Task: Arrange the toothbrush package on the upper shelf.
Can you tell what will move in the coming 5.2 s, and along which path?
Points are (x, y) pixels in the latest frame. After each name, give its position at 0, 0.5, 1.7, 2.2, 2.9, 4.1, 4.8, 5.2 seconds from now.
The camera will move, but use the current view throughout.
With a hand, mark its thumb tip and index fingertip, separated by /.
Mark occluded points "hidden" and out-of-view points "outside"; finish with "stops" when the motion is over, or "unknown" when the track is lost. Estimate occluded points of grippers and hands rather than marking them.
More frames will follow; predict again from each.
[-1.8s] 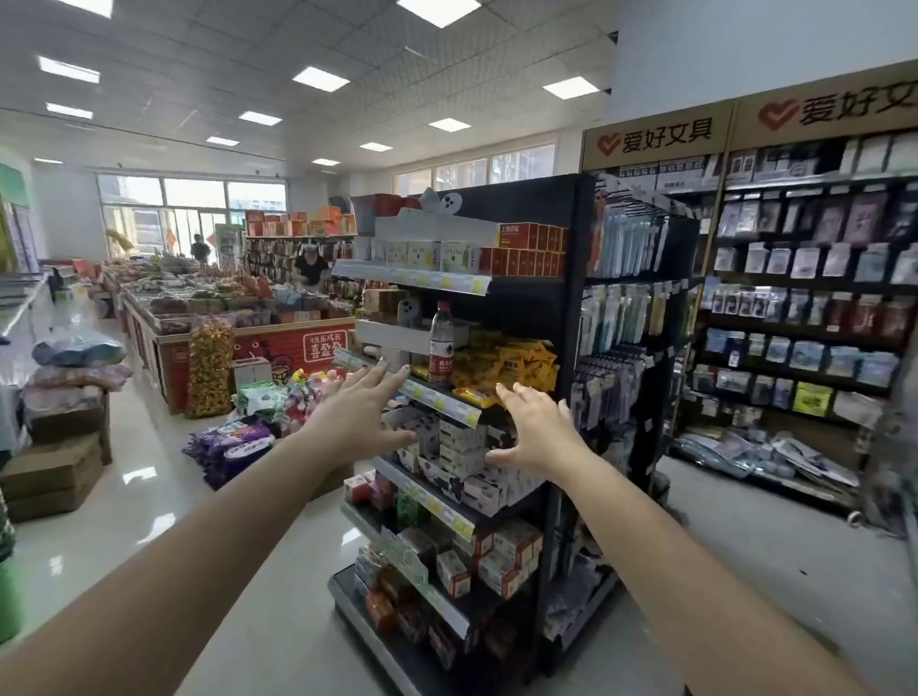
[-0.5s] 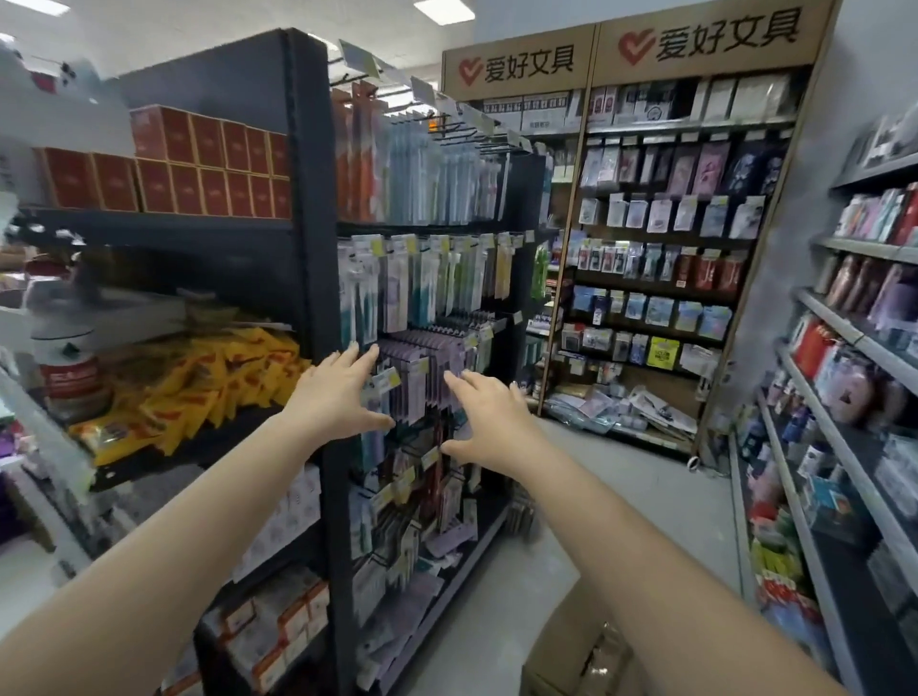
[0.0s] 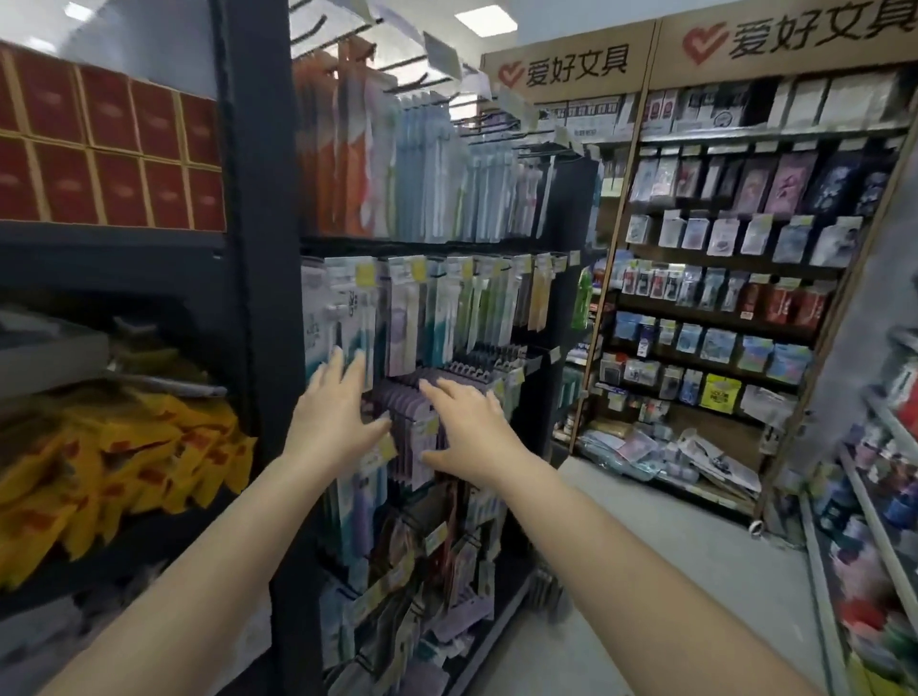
black and white toothbrush twin pack: (339, 327) (339, 327) (346, 340) (364, 350) (424, 359) (439, 354) (418, 356) (411, 361)
blue and white toothbrush twin pack: hidden (356, 322) (356, 322) (356, 322) (356, 322) (382, 341) (367, 382) (348, 373)
left hand: (393, 412)/(358, 339) (390, 377)/(345, 320) (359, 355)/(304, 321) (363, 351)/(317, 325) (393, 332)/(363, 304) (376, 319)/(385, 335) (361, 353)/(376, 351) (345, 338)/(361, 339)
right hand: (413, 452)/(419, 373) (408, 395)/(401, 341) (351, 348)/(341, 330) (359, 341)/(355, 346) (421, 348)/(424, 353) (438, 344)/(436, 349) (416, 343)/(415, 352) (407, 348)/(406, 353)

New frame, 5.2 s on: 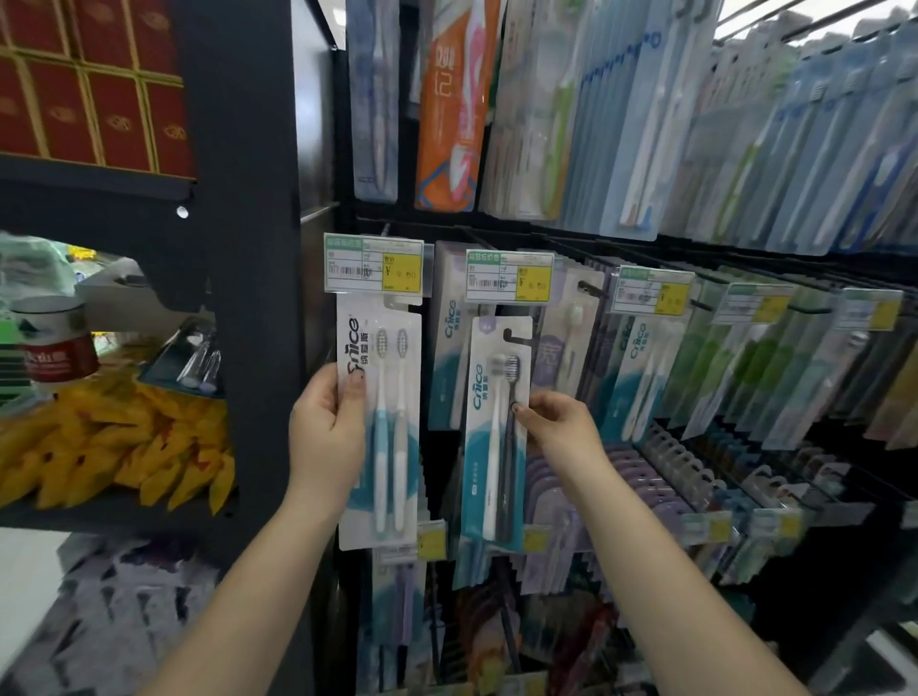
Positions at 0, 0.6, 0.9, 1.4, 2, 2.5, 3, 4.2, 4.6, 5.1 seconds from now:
black and white toothbrush twin pack: (496, 431) (490, 424) (488, 416) (490, 402) (496, 407) (480, 377) (487, 356) (504, 353) stops
blue and white toothbrush twin pack: (379, 416) (370, 399) (371, 389) (379, 363) (366, 348) (371, 373) stops
pale green toothbrush pack with purple label: (571, 333) (571, 333) (571, 333) (571, 333) (571, 333) (571, 333) (571, 333) (613, 356) (621, 362) (665, 376)
left hand: (357, 367)/(379, 376) (348, 335)/(370, 340) (351, 340)/(369, 345) (364, 353)/(324, 308) (422, 389)/(416, 332) (476, 381)/(482, 337) (474, 383)/(483, 343) (555, 351)/(527, 325) (554, 353)/(549, 331) (584, 355)/(591, 362)
right hand: (515, 405)/(507, 412) (511, 398)/(502, 403) (513, 395)/(500, 397) (514, 383)/(506, 381) (518, 361)/(513, 360) (499, 350)/(491, 351) (500, 349)/(490, 355) (578, 353)/(573, 337) (580, 348)/(570, 352) (606, 345)/(605, 368)

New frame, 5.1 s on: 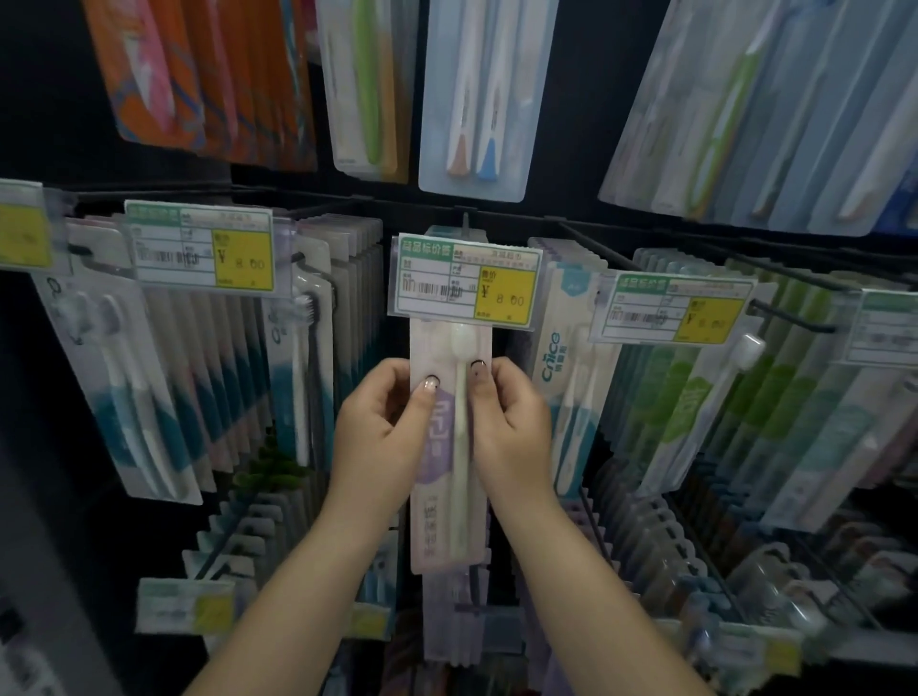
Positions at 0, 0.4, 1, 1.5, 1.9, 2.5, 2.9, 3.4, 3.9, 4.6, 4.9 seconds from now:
pale green toothbrush pack with purple label: (450, 431) (465, 427) (491, 445) (521, 446) (532, 444) (503, 462) (503, 523) (575, 546) (631, 540) (716, 526) (721, 529)
purple toothbrush pack: hidden hidden (434, 378) (454, 381) (432, 412) (423, 458) (474, 457) (527, 500) (573, 505) (643, 497) (663, 498)
teal twin pack of white toothbrushes: (572, 387) (572, 387) (572, 387) (572, 387) (572, 387) (572, 387) (572, 387) (572, 387) (572, 387) (570, 388) (561, 405)
left hand: (432, 373)/(440, 385) (450, 394)/(460, 396) (415, 354)/(419, 332) (432, 351)/(439, 358) (401, 349)/(421, 359) (408, 375)/(423, 406) (457, 414)/(462, 438) (518, 429)/(523, 459) (534, 396)/(545, 422) (563, 340)/(574, 335) (560, 343)/(574, 344)
right hand: (468, 361)/(461, 396) (484, 370)/(470, 407) (517, 403)/(502, 431) (541, 401)/(537, 440) (550, 400)/(547, 438) (512, 404)/(515, 368) (498, 411)/(492, 376) (564, 426)/(537, 422) (607, 442)/(597, 461) (712, 446)/(683, 459) (679, 441)/(694, 474)

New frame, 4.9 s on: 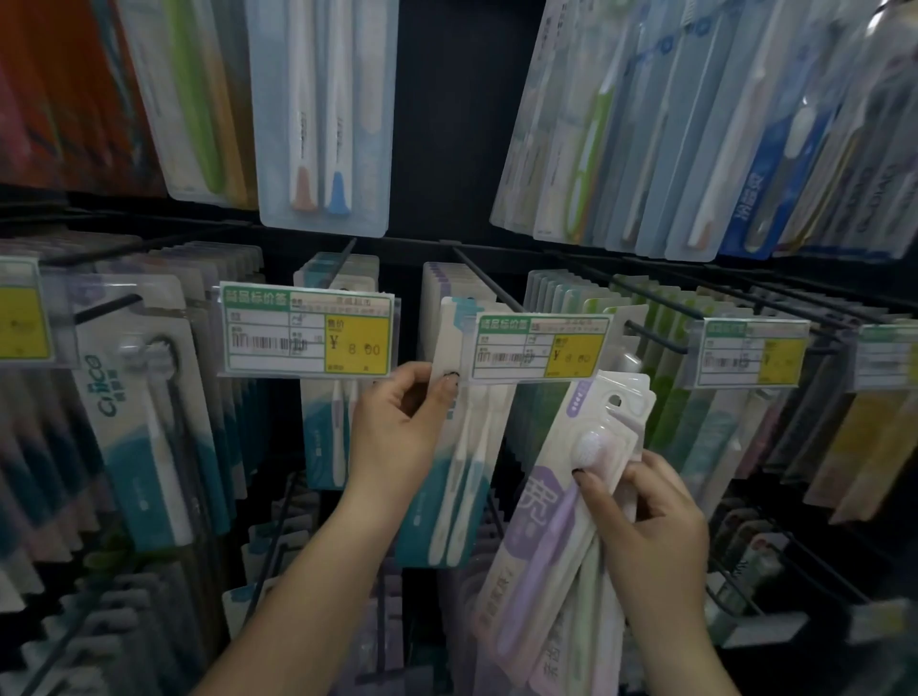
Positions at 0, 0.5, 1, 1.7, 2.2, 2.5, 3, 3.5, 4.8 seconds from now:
pale green toothbrush pack with purple label: (590, 581) (583, 584) (566, 576) (519, 578) (469, 546) (459, 548) (460, 571) hidden hidden
purple toothbrush pack: (559, 527) (561, 521) (530, 523) (478, 525) hidden hidden hidden hidden hidden
teal twin pack of white toothbrushes: (459, 438) (485, 501) (405, 531) (316, 537) (384, 535) (376, 532) (372, 520) (362, 511) (303, 471)
teal twin pack of white toothbrushes: hidden hidden hidden hidden (442, 522) (429, 526) (426, 520) (420, 512) (425, 497)
left hand: (451, 376)/(463, 377) (484, 408)/(489, 422) (391, 451)/(408, 443) (303, 457)/(325, 451) (364, 438)/(388, 424) (354, 436)/(379, 423) (359, 436)/(383, 424) (338, 420)/(368, 407) (284, 370)/(310, 374)
right hand: (570, 467)/(584, 501) (566, 460)/(572, 477) (547, 466)/(563, 496) (486, 469)/(488, 471) (438, 439)/(420, 415) (426, 429)/(454, 362) (415, 440)/(381, 431) (400, 425)/(373, 430) (446, 418)/(411, 425)

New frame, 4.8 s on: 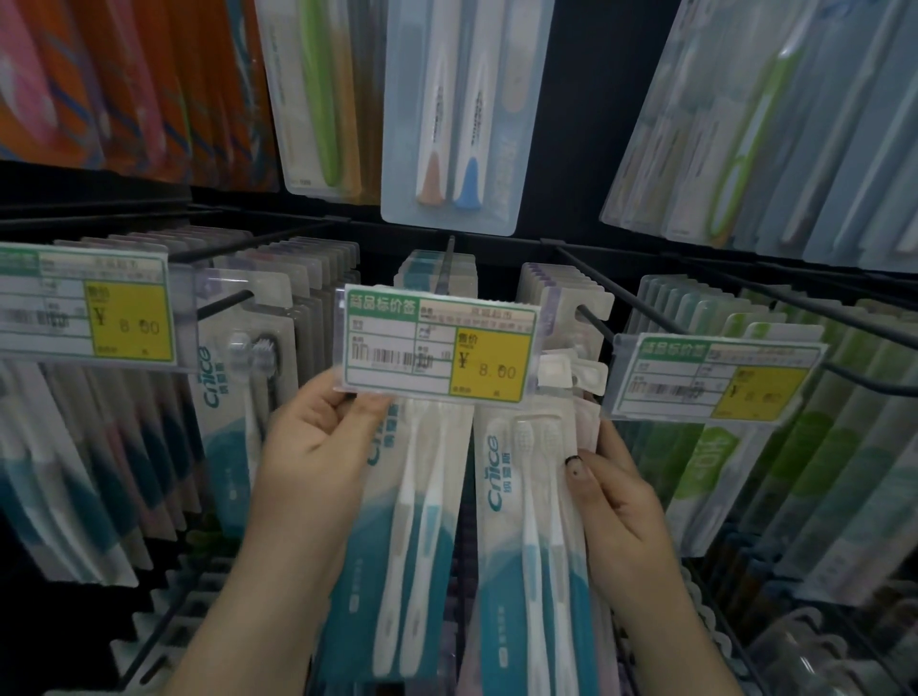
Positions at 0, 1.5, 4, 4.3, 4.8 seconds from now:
pale green toothbrush pack with purple label: hidden hidden (608, 602) (611, 624) (604, 605)
purple toothbrush pack: hidden (539, 547) (568, 527) (571, 538) (563, 529)
teal twin pack of white toothbrushes: (403, 495) (420, 408) hidden hidden hidden
teal twin pack of white toothbrushes: (532, 538) (456, 560) (424, 439) (426, 429) (426, 429)
left hand: (384, 378)/(414, 387) (445, 473)/(453, 471) (355, 330)/(353, 323) (509, 484)/(495, 460) (551, 522)/(559, 516)
right hand: (559, 446)/(518, 451) (530, 476)/(527, 490) (567, 486)/(557, 491) (567, 489)/(573, 483) (605, 530)/(615, 525)

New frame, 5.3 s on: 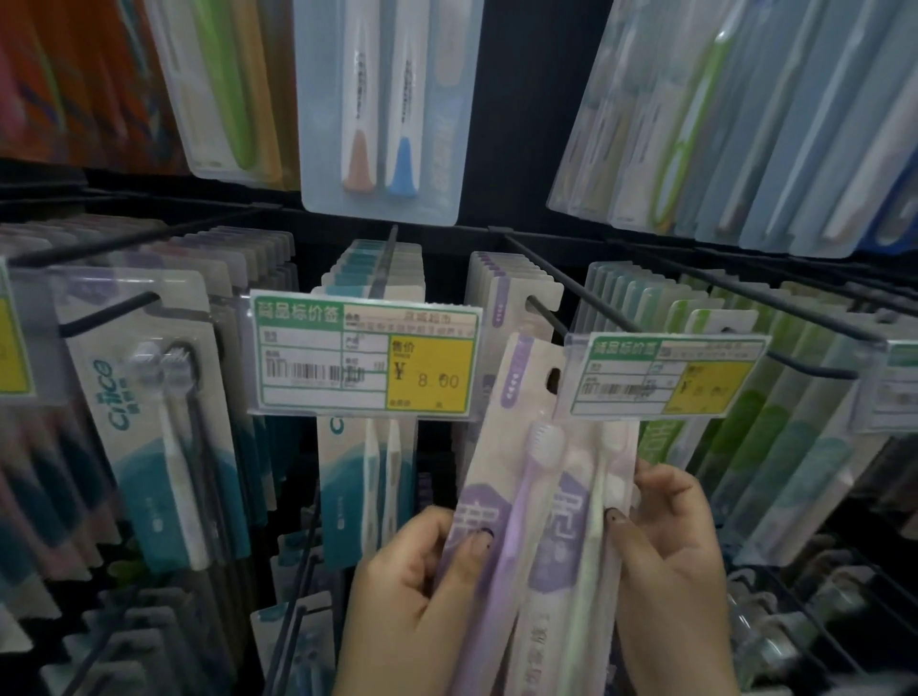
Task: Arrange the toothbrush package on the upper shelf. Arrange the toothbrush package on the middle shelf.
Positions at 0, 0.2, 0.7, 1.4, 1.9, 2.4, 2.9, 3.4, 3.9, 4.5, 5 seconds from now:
pale green toothbrush pack with purple label: (582, 538) (616, 605) (623, 584) (623, 539) (684, 581) (655, 592) (672, 594) (645, 551) (614, 540) (523, 439) (536, 426)
purple toothbrush pack: (514, 517) (572, 578) (577, 537) (551, 494) (518, 415) (545, 359) (545, 359) (545, 359) (545, 359) hidden hidden
left hand: (496, 552)/(500, 539) (538, 608)/(534, 582) (544, 566)/(546, 538) (538, 480)/(541, 462) (500, 439)/(510, 427) (555, 418)/(592, 394) (623, 422)/(647, 386) (566, 362)/(607, 346) (564, 346)/(589, 356) (520, 354)/(517, 351) (518, 429)/(481, 360)
right hand: (602, 503)/(630, 491) (623, 506)/(657, 484) (628, 512)/(661, 495) (638, 519)/(626, 477) (710, 527)/(687, 524) (693, 600)/(669, 595) (673, 581)/(672, 580) (673, 538)/(643, 510) (696, 569)/(617, 511) (535, 408)/(523, 381) (556, 490)/(543, 462)

